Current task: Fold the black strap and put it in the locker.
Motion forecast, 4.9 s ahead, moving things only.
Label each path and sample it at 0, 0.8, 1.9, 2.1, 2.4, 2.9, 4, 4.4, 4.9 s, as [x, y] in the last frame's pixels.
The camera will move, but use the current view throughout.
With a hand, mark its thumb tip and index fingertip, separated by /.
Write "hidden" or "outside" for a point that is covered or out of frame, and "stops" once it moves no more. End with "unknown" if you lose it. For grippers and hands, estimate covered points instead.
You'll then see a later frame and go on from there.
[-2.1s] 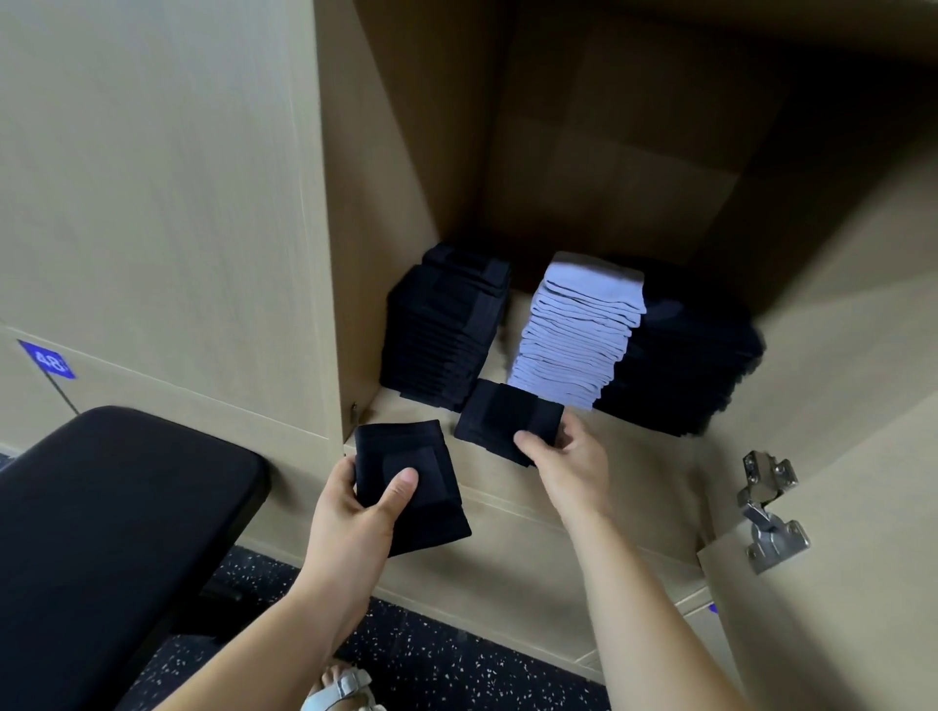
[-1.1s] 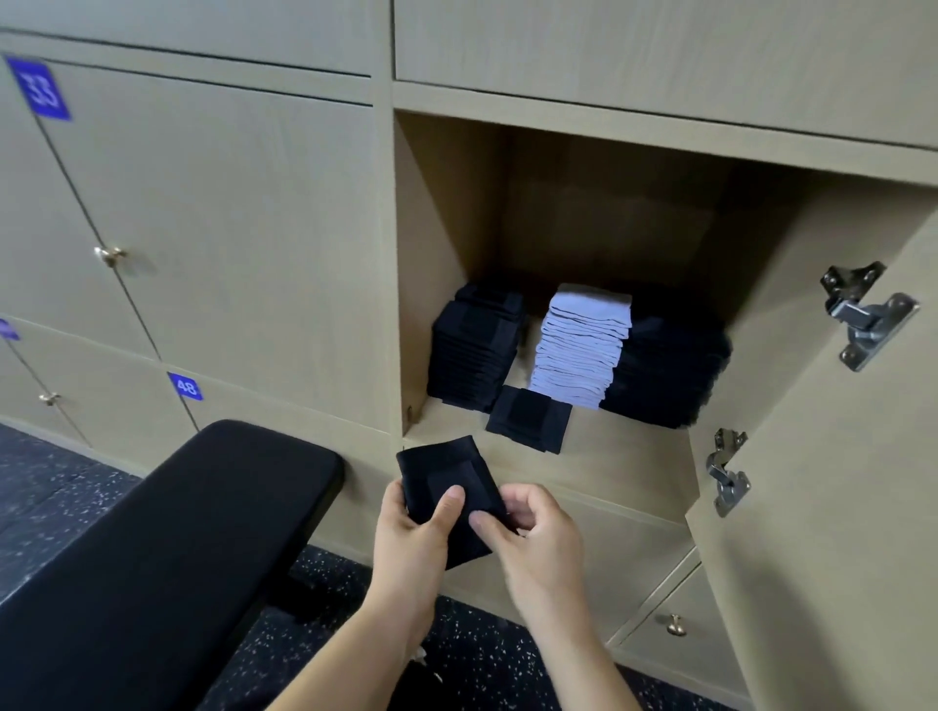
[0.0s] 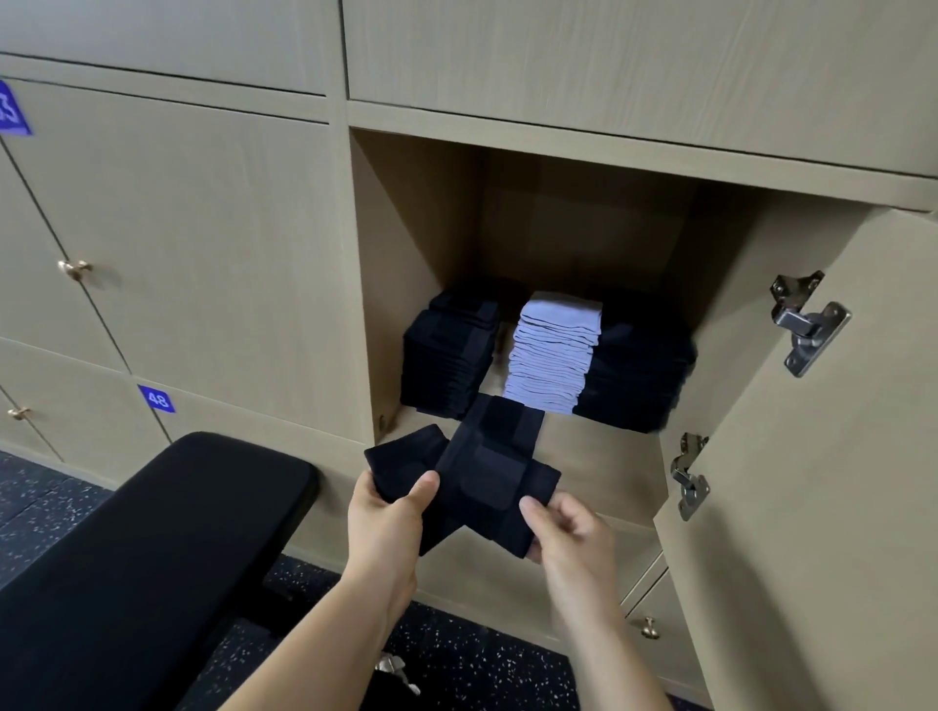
folded black strap: [498, 490] [503, 405] [497, 414] [500, 409] [500, 409] [500, 409] hidden hidden hidden
folded black strap: [410, 472] [417, 462] [419, 460] [421, 459] [449, 455] [495, 445] [503, 418] stops
left hand: [435, 476]/[420, 458] [416, 455]/[410, 436] [418, 453]/[410, 433] [418, 447]/[412, 430] [433, 447]/[438, 434] [455, 449]/[461, 421] [461, 438]/[464, 408] [457, 436]/[455, 406] [260, 486]/[252, 419]
right hand: [519, 502]/[527, 530] [532, 415]/[537, 417] [527, 424]/[529, 428] [541, 426]/[538, 421] [471, 482]/[475, 484] [532, 442]/[530, 435] [515, 435]/[518, 431] [520, 445]/[520, 435] [317, 481]/[344, 414]

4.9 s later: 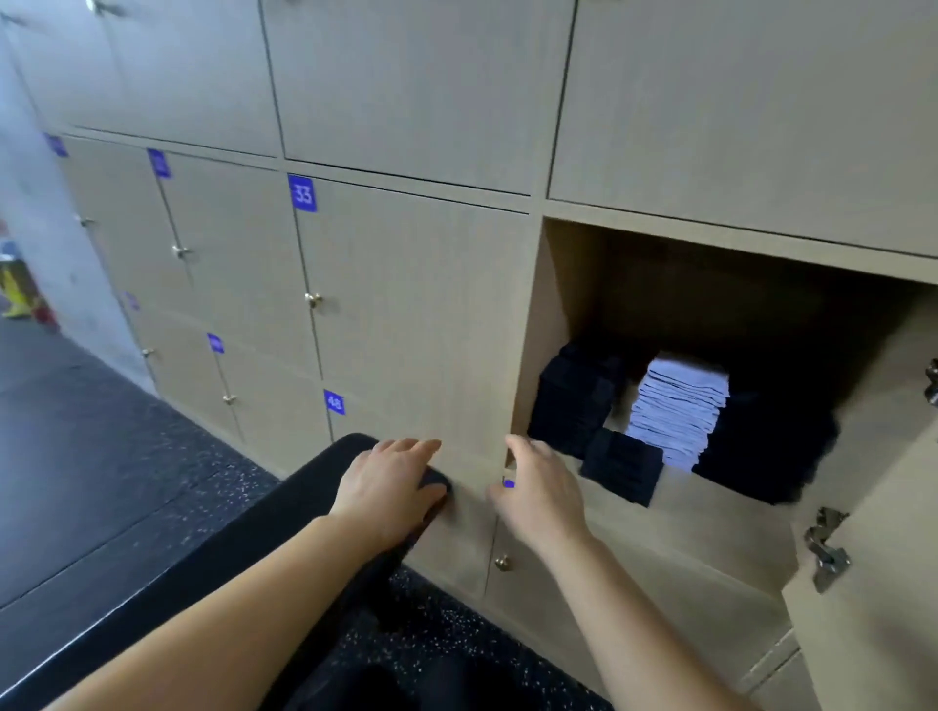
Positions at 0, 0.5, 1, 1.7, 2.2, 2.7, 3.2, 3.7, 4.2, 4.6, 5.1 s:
folded black strap: hidden hidden outside outside [96, 705] [169, 661] [185, 640] [248, 565] [467, 520] [575, 491] [619, 488]
folded black strap: hidden hidden outside outside outside [119, 692] [143, 666] [194, 588] [412, 535] [539, 507] [577, 500]
folded black strap: hidden hidden outside outside outside [86, 707] [119, 673] [165, 592] [386, 531] [516, 499] [561, 495]
folded black strap: hidden hidden outside outside outside outside [93, 685] [134, 602] [363, 530] [501, 497] [549, 490]
left hand: [447, 470]/[442, 421] outside outside outside outside outside/[17, 696] [115, 691]/[97, 686] [177, 600]/[170, 592] [396, 534]/[391, 524] [541, 506]/[526, 489] [583, 496]/[571, 480]
right hand: [487, 475]/[506, 428] [146, 679]/[179, 588] outside outside outside/[100, 699] [192, 644]/[215, 601] [173, 662]/[229, 620] [236, 586]/[259, 562] [464, 527]/[465, 505] [569, 506]/[572, 488] [644, 512]/[642, 517]

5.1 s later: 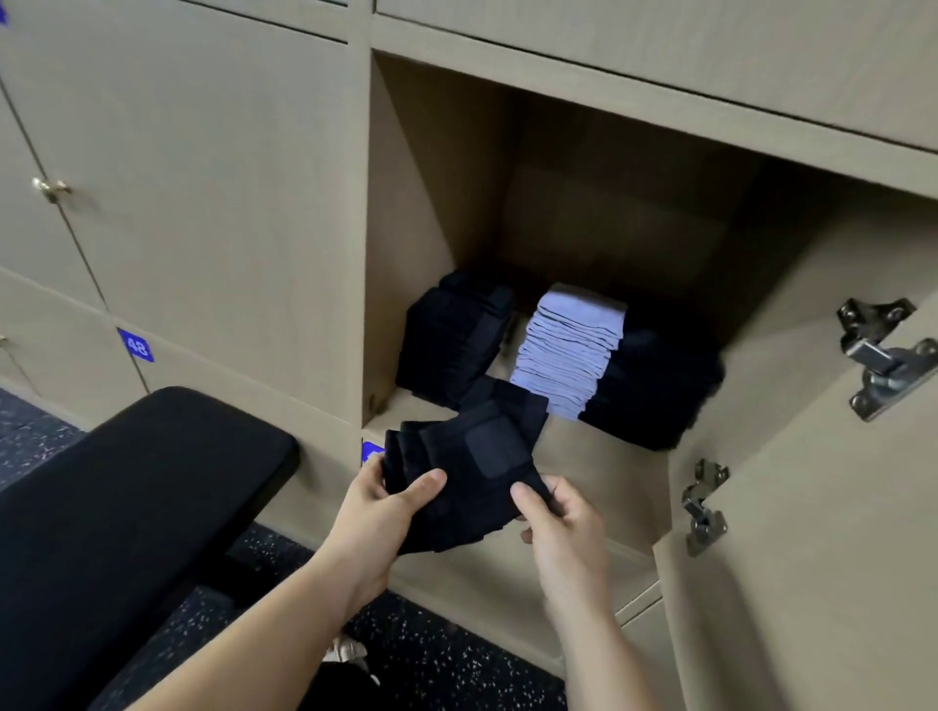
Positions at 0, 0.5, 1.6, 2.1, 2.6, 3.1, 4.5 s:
folded black strap: [488, 460] [540, 413] [515, 399] [512, 400] [512, 400] [512, 400] hidden
folded black strap: [435, 478] [416, 458] [412, 455] [418, 444] [434, 477] [487, 467] [522, 389]
folded black strap: [412, 475] hidden hidden hidden hidden [410, 504] [394, 445]
left hand: [441, 473]/[431, 451] [403, 451]/[395, 433] [398, 450]/[389, 429] [415, 432]/[399, 411] [415, 474]/[405, 446] [420, 493]/[428, 455] [381, 431]/[380, 417]
right hand: [516, 488]/[513, 494] [568, 413]/[568, 404] [540, 394]/[545, 384] [528, 401]/[552, 386] [455, 491]/[473, 470] [521, 476]/[521, 478] [545, 400]/[543, 395]

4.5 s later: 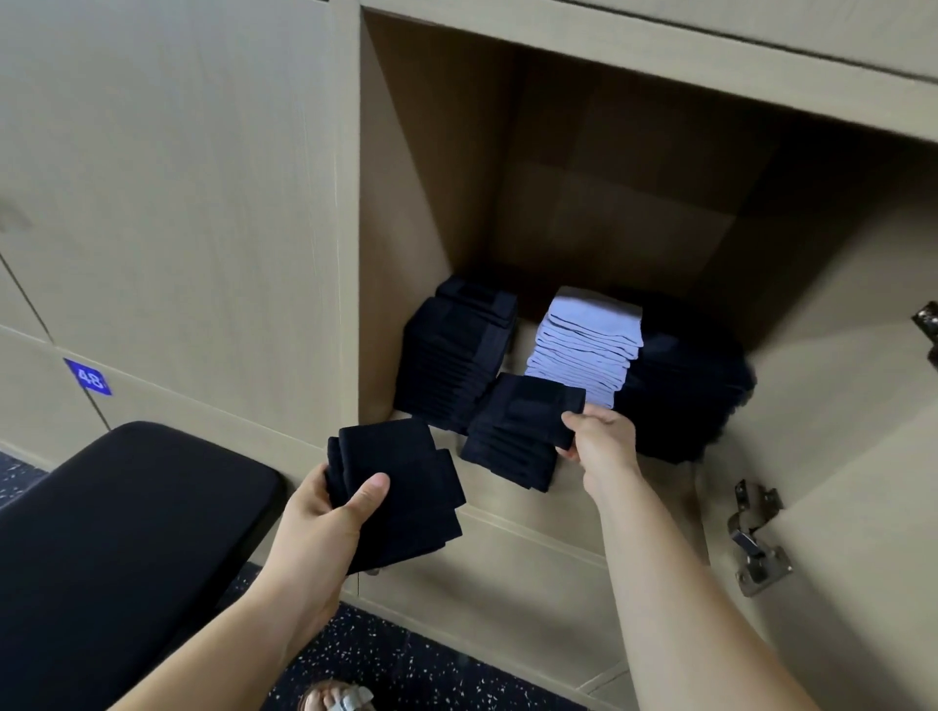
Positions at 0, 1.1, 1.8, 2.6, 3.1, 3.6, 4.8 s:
folded black strap: [400, 490] [409, 484] [506, 513] [538, 464] [552, 406] [532, 403] [535, 410]
folded black strap: hidden hidden [390, 498] [410, 492] [401, 473] [398, 478] [431, 481]
left hand: [384, 475]/[381, 457] [393, 470]/[388, 452] [437, 500]/[414, 472] [414, 475]/[404, 453] [403, 458]/[397, 438] [397, 465]/[394, 442] [414, 461]/[424, 447]
right hand: [563, 419]/[562, 415] [473, 454]/[472, 476] [537, 486]/[533, 471] [573, 478]/[568, 482] [578, 421]/[581, 411] [559, 415]/[557, 412] [448, 504]/[447, 499]

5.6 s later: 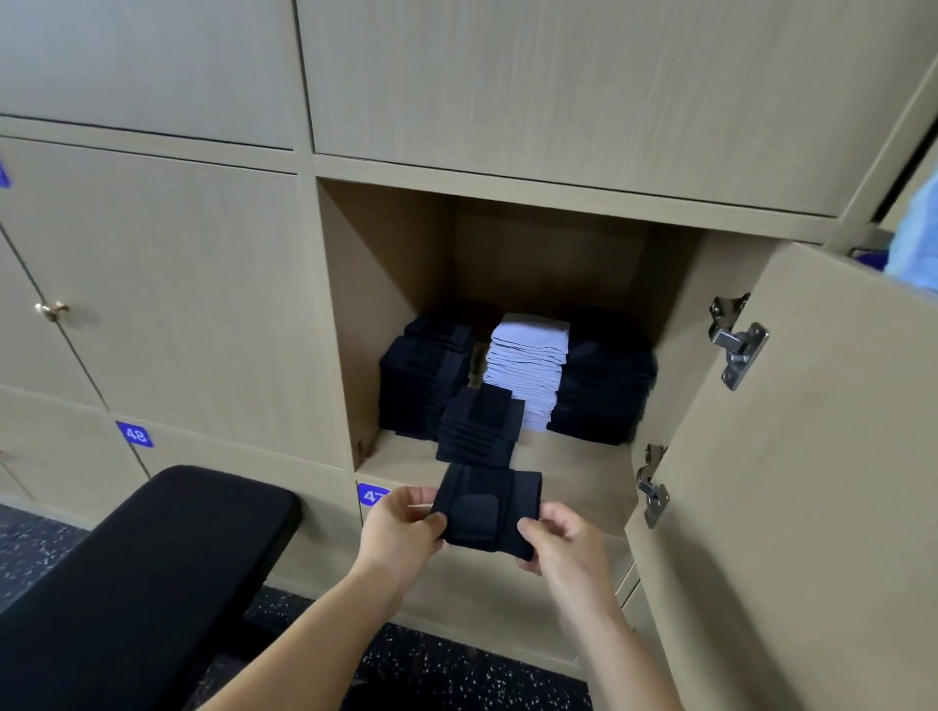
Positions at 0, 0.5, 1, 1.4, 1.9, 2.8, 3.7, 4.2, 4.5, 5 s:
folded black strap: [488, 509] [501, 422] [488, 394] [485, 398] [477, 408] stops
left hand: [435, 520]/[443, 503] [431, 445]/[418, 422] [448, 436]/[431, 406] [448, 437]/[434, 403] [447, 443]/[437, 398] [264, 505]/[246, 441] unknown
right hand: [521, 525]/[525, 533] [529, 438]/[531, 429] [514, 401]/[517, 394] [497, 406]/[514, 401] [490, 423]/[512, 409] [343, 468]/[359, 416] outside outside outside outside

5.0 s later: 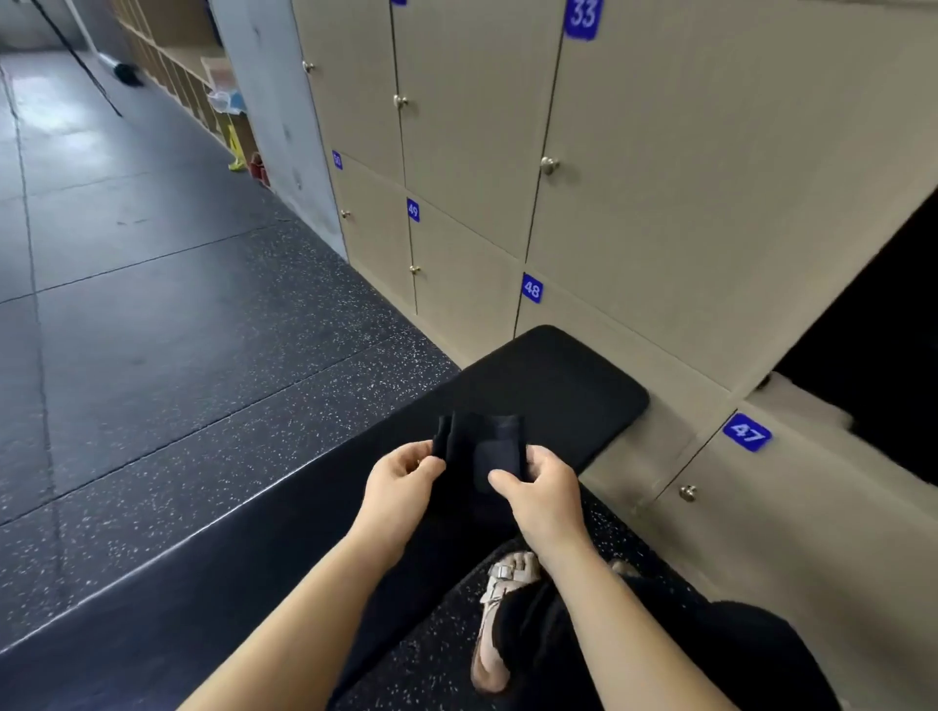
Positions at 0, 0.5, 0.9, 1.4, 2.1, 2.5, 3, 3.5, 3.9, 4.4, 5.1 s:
folded black strap: [485, 454] [791, 464] outside outside outside outside outside outside outside outside hidden
folded black strap: [443, 449] [735, 460] outside [916, 436] [867, 425] [863, 430] [866, 426] [914, 420] outside outside outside
left hand: [439, 461]/[452, 454] [757, 456]/[737, 444] [929, 469]/outside [890, 431]/[898, 410] [844, 419]/[856, 405] [846, 423]/[849, 402] [844, 418]/[856, 403] [888, 414]/[888, 394] [937, 442]/outside outside [930, 388]/[921, 357]
right hand: [494, 478]/[497, 475] [858, 501]/[858, 497] outside outside outside outside outside outside outside outside outside

